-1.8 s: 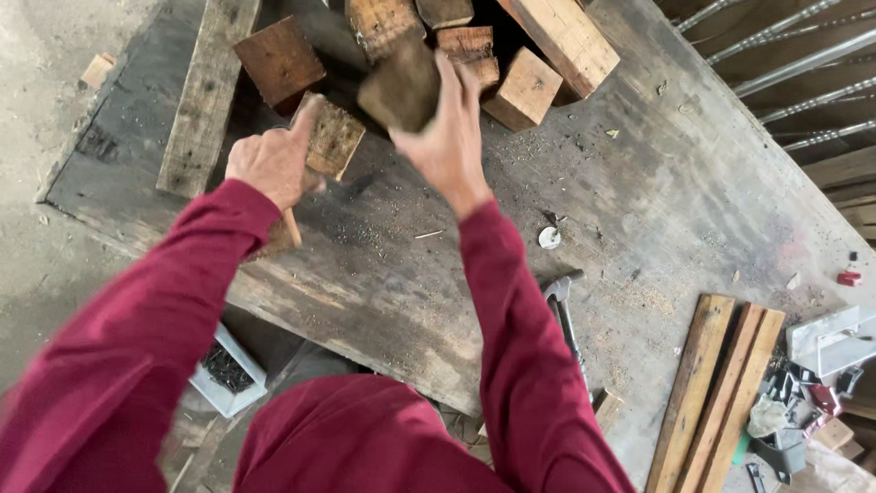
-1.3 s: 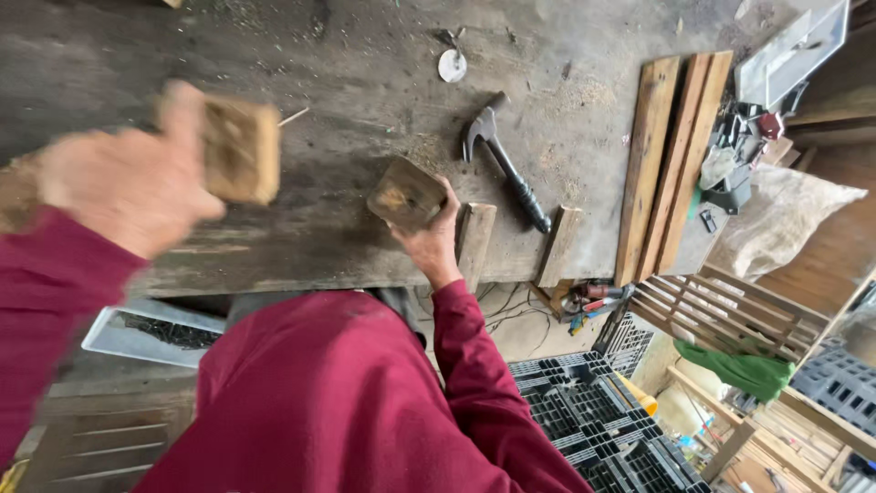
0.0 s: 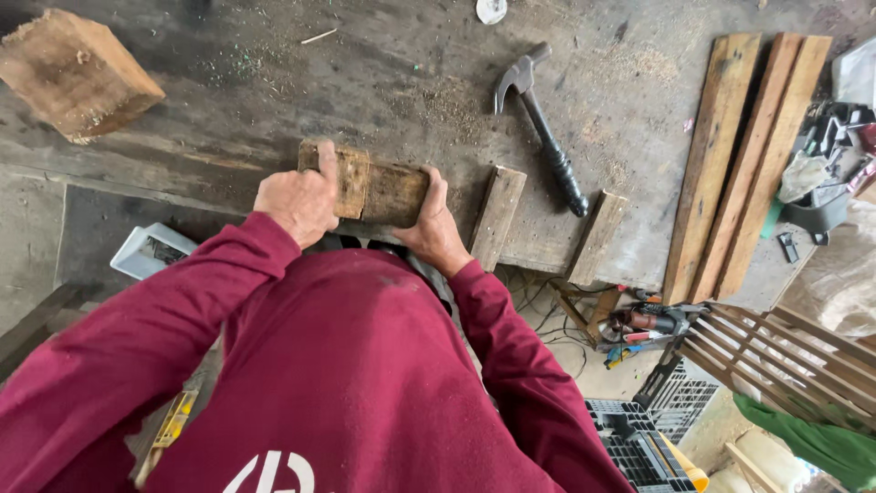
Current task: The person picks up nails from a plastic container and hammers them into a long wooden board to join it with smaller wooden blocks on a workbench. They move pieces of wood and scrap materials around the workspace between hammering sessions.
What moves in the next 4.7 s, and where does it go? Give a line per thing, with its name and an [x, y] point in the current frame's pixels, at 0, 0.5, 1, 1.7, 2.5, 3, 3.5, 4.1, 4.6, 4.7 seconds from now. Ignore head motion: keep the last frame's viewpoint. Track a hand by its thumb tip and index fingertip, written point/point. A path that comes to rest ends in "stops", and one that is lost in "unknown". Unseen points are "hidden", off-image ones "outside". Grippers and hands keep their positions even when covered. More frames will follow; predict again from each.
yellowish wooden block: [342, 181] [407, 184] [436, 155] [597, 254] [587, 226] stops
dark weathered wooden block: [396, 194] [454, 201] [454, 202] [440, 197] [440, 197] [441, 196] [454, 196] [462, 188] [450, 182] [449, 186]
reddish-brown wooden block: [78, 75] [78, 75] [78, 75] [78, 75] [78, 75] [78, 75] [403, 193] [433, 186] [307, 134] [318, 146]
left hand: [337, 218]/[321, 136] [397, 224]/[399, 145] [447, 206]/[423, 133] [591, 288]/[610, 230] [524, 254]/[519, 237] [162, 132]/outside [363, 221]/[365, 153] [411, 223]/[417, 147] [301, 184]/[285, 101] [301, 187]/[293, 98]
right hand: [390, 225]/[428, 160] [461, 240]/[505, 180] [474, 244]/[510, 188] [547, 335]/[557, 322] [528, 294]/[531, 286] [434, 246]/[447, 185] [446, 223]/[470, 167] [456, 221]/[481, 166] [458, 222]/[473, 164] [455, 221]/[472, 163]

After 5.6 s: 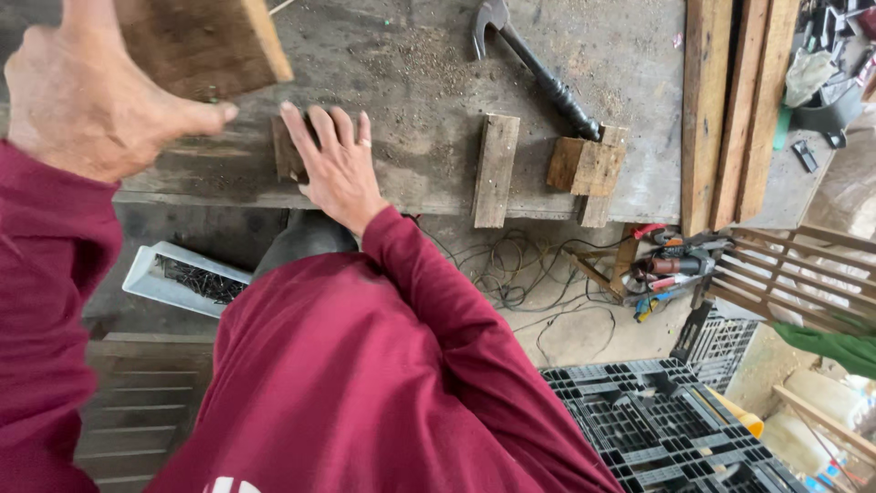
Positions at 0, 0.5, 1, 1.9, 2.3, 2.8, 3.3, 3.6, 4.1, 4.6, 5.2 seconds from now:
yellowish wooden block: [584, 167] [584, 167] [584, 167] [434, 151] [434, 151] [439, 149] [439, 149] [439, 149] [436, 165] [424, 155] [433, 157]
dark weathered wooden block: [290, 147] [273, 161] [273, 161] [273, 161] [273, 161] [273, 161] [273, 161] [273, 161] [273, 161] [293, 151] [308, 143]
reddish-brown wooden block: [203, 44] [456, 148] [461, 154] [387, 144] [391, 144] [548, 148] [582, 173] [581, 174] [569, 169] stops
left hand: [232, 115]/[133, 2] [446, 188]/[442, 108] [456, 192]/[452, 115] [381, 182]/[364, 99] [386, 178]/[367, 102] [549, 183]/[545, 108] [588, 206]/[591, 138] [570, 203]/[583, 133] [309, 210]/[237, 125] [295, 185]/[260, 98] [350, 176]/[260, 146]
right hand: [308, 187]/[293, 120] [438, 252]/[444, 230] [560, 201]/[596, 158] [442, 181]/[456, 113] [439, 188]/[457, 117] [487, 216]/[512, 175] [573, 248]/[594, 229] [600, 202]/[646, 168] [444, 200]/[450, 129] [431, 189]/[437, 115] [410, 182]/[473, 130]

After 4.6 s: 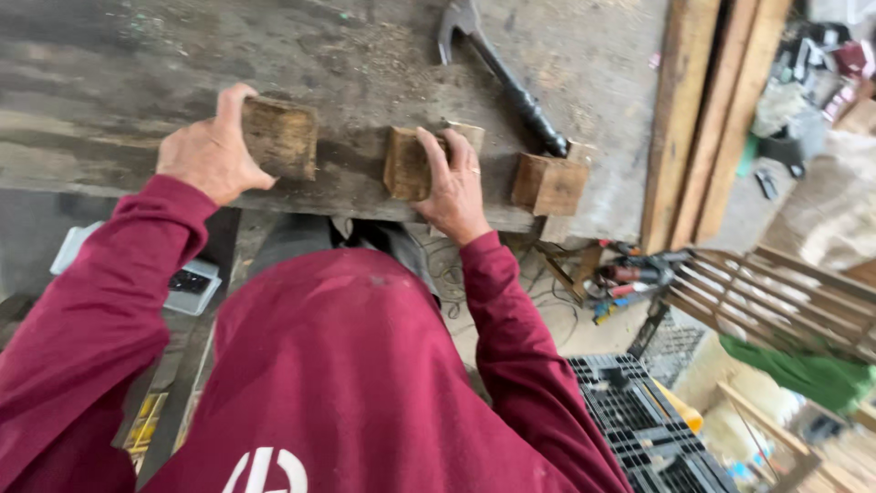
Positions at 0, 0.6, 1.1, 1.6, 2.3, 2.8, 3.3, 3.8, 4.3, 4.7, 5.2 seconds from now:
yellowish wooden block: [411, 162] [419, 164] [422, 165] [424, 159] [429, 165] [462, 166] stops
dark weathered wooden block: [279, 138] [295, 134] [303, 141] [299, 126] [311, 140] [311, 140] [311, 140] [311, 140] [311, 140] [311, 140] hidden
long orange-brown wooden board: [746, 110] [746, 110] [746, 110] [746, 110] [746, 110] [746, 110] [746, 110] outside outside outside [689, 313]
left hand: [273, 178]/[245, 87] [328, 178]/[240, 136] [268, 178]/[281, 97] [318, 160]/[286, 85] [295, 134]/[303, 130] [499, 210]/[513, 225] [678, 179]/[673, 203] [728, 204]/[723, 211] [692, 167]/[687, 166] [548, 155]/[536, 162] [462, 206]/[452, 232]
right hand: [412, 199]/[424, 128] [391, 190]/[458, 148] [394, 186]/[453, 139] [386, 186]/[469, 152] [393, 185]/[463, 149] [544, 212]/[559, 196] [743, 210]/[760, 207] [778, 217]/[817, 206] [744, 260]/[672, 237] [679, 244]/[668, 227] [623, 207]/[625, 191]

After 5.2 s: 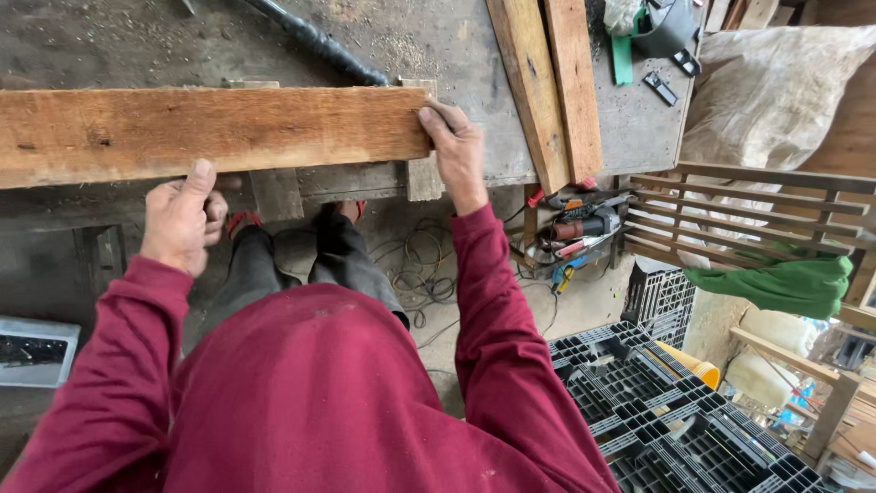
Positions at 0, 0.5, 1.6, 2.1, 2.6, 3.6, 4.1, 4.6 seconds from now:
long orange-brown wooden board: [205, 131] [281, 110] [391, 84] [398, 77] [198, 59] stops
claw hammer with black handle: [301, 33] [301, 33] [301, 33] [301, 33] [301, 33] [473, 167] [444, 230] [445, 213]
small bunch of nails: hidden hidden hidden hidden [318, 161] [347, 115] [399, 116] [400, 117]
left hand: [204, 162]/[214, 198] [380, 176]/[342, 98] [394, 158]/[383, 91] [402, 162]/[383, 93] [290, 138]/[313, 124] [335, 97]/[349, 108] [414, 116]/[410, 110] [404, 127]/[405, 116]
right hand: [425, 114]/[428, 98] [410, 178]/[431, 99] [398, 163]/[416, 85] [397, 165]/[415, 86] [356, 39]/[349, 13] [438, 205]/[443, 206] [427, 261]/[431, 265] [437, 249]/[437, 244]

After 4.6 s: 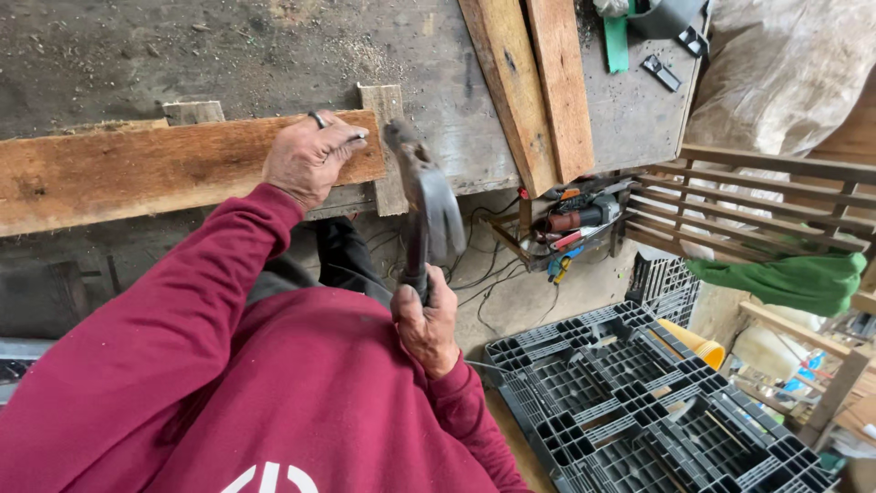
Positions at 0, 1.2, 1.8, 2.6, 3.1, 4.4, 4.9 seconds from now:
long orange-brown wooden board: [178, 167] [191, 166] [198, 167] [212, 167] [229, 171] [185, 174] [171, 170]
claw hammer with black handle: [419, 233] [405, 261] [420, 216] [396, 264] [429, 257] [543, 318] [557, 330]
left hand: [361, 148]/[361, 136] [346, 126]/[319, 129] [349, 126]/[323, 130] [341, 130]/[323, 127] [336, 130]/[320, 131] [299, 124]/[285, 98] [276, 113]/[279, 100]
right hand: [402, 285]/[403, 276] [455, 277]/[455, 247] [469, 212]/[456, 197] [445, 281]/[447, 261] [451, 272]/[442, 284] [442, 293]/[427, 289] [476, 326]/[463, 290]

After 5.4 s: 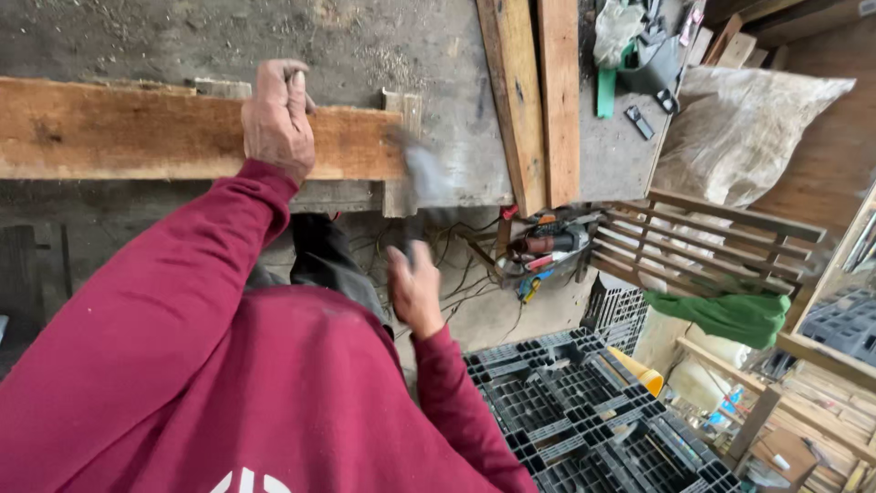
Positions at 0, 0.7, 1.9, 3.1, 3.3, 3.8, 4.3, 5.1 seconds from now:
long orange-brown wooden board: [189, 136] [191, 125] [183, 133] [59, 138] [60, 142] [60, 142] [42, 140] [18, 137]
claw hammer with black handle: [413, 226] [398, 219] [430, 226] [426, 180] [453, 91] [431, 84] [432, 95] [432, 95]
left hand: [297, 73]/[301, 71] [359, 133]/[355, 127] [289, 93]/[292, 75] [283, 82]/[286, 62] [249, 163]/[258, 156] [10, 206]/outside outside [88, 189]/[33, 75]
right hand: [398, 250]/[403, 254] [390, 264]/[390, 276] [417, 266]/[413, 277] [410, 225]/[406, 236] [437, 149]/[443, 149] [386, 141]/[392, 118] outside [156, 184]/[190, 132]

